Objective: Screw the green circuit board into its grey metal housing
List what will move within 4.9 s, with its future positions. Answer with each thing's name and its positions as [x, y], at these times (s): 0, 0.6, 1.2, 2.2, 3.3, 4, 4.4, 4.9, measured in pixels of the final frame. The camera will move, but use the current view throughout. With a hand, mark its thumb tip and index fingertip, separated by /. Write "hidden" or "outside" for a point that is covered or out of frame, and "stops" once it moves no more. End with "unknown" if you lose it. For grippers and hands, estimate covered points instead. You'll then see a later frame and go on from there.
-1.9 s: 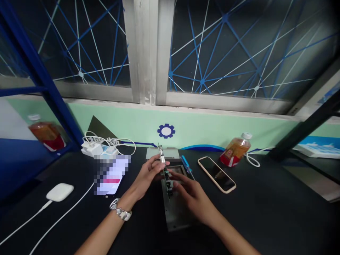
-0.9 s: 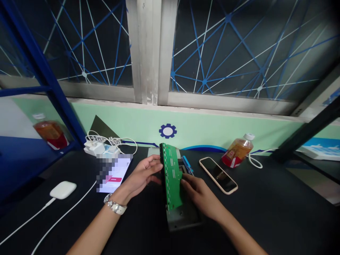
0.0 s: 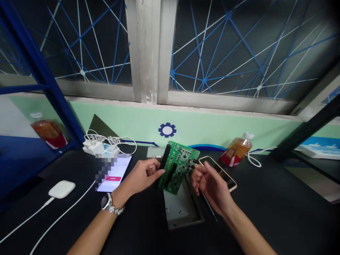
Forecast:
green circuit board: [178, 167] [175, 177] [171, 169] [176, 175] [165, 181] [167, 174] [172, 172] [178, 178]
left hand: [163, 172]/[159, 173] [174, 177]/[177, 178] [172, 173]/[167, 179] [165, 161]/[164, 170] [159, 163]/[166, 168] [175, 175]/[176, 169] [162, 160]/[167, 157] [175, 176]/[172, 158]
right hand: [204, 163]/[196, 177] [177, 191]/[176, 169] [174, 186]/[179, 184] [185, 184]/[180, 178] [186, 179]/[182, 166] [176, 203]/[182, 163] [185, 176]/[185, 159] [177, 185]/[173, 167]

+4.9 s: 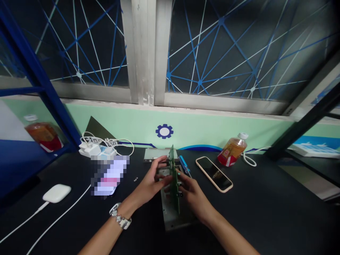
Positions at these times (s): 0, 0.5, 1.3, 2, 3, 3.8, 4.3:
green circuit board: [174, 179] [175, 182] [174, 179] [175, 175] [172, 180] [165, 177] [166, 169]
left hand: [171, 177]/[169, 159] [170, 173]/[171, 162] [167, 170]/[167, 162] [158, 166]/[162, 157] [168, 191]/[163, 153] [161, 172]/[150, 145] [159, 171]/[151, 151]
right hand: [173, 186]/[169, 168] [192, 165]/[173, 175] [179, 178]/[173, 166] [184, 173]/[177, 163] [189, 170]/[182, 169] [177, 200]/[178, 193] [182, 183]/[183, 182]

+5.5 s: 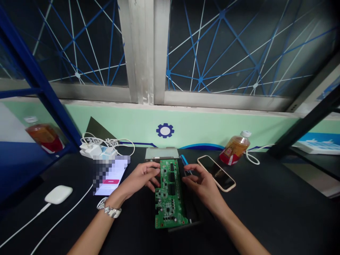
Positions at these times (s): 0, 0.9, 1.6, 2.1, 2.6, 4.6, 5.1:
green circuit board: [172, 194] [176, 184] [171, 174] [167, 180] [168, 174] [172, 177] [173, 177]
left hand: [160, 170]/[162, 168] [172, 170]/[169, 162] [160, 166]/[165, 164] [164, 163]/[174, 164] [166, 168]/[169, 160] unknown
right hand: [183, 178]/[186, 170] [173, 189]/[168, 177] [181, 179]/[181, 168] [165, 225]/[172, 168] [173, 212]/[174, 174] [181, 184]/[188, 187] [184, 178]/[184, 168]

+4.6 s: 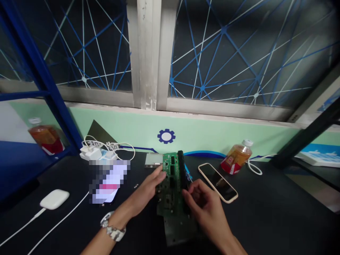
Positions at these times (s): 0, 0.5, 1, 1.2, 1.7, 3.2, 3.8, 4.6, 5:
green circuit board: [173, 185] [174, 185] [172, 184] [174, 185] [176, 195] [171, 187] [169, 186] [178, 189] [177, 192]
right hand: [182, 193]/[189, 197] [186, 187]/[185, 176] [188, 190]/[184, 176] [188, 189]/[182, 176] [195, 197]/[184, 170] [190, 188]/[187, 170] [182, 217]/[182, 176] [178, 198]/[173, 180] [180, 192]/[177, 180]

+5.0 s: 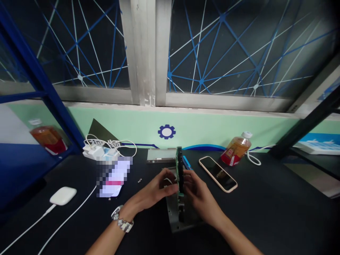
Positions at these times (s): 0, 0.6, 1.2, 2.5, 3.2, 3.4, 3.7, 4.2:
green circuit board: [180, 184] [182, 192] [172, 180] [173, 182] [187, 188] [185, 190] [183, 193] [187, 197]
left hand: [178, 187]/[178, 180] [176, 203]/[171, 158] [165, 181]/[160, 149] [162, 171]/[164, 167] [185, 189]/[182, 172] [186, 190]/[181, 171] [182, 186]/[181, 172] [177, 184]/[181, 177]
right hand: [183, 184]/[180, 173] [193, 177]/[187, 165] [180, 204]/[185, 200] [188, 183]/[186, 162] [185, 183]/[184, 163] [188, 176]/[182, 163] [192, 180]/[183, 165] [191, 177]/[181, 173]

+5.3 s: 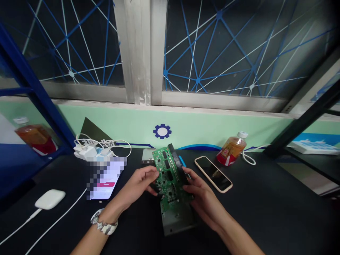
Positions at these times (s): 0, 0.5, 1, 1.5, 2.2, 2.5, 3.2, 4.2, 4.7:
green circuit board: [172, 177] [165, 182] [166, 178] [161, 193] [168, 210] [165, 181] [168, 184] [172, 204] [175, 202]
left hand: [158, 172]/[159, 176] [163, 173]/[167, 172] [158, 171]/[159, 171] [165, 212]/[174, 185] [166, 216]/[175, 173] [169, 199]/[172, 188] [163, 175]/[164, 175] [166, 187]/[158, 196] [163, 185]/[160, 192]
right hand: [183, 186]/[180, 166] [169, 226]/[171, 173] [179, 189]/[178, 171] [184, 187]/[177, 177] [184, 184]/[183, 171] [186, 181]/[181, 174] [177, 186]/[177, 186] [186, 198]/[188, 199] [190, 197]/[188, 196]

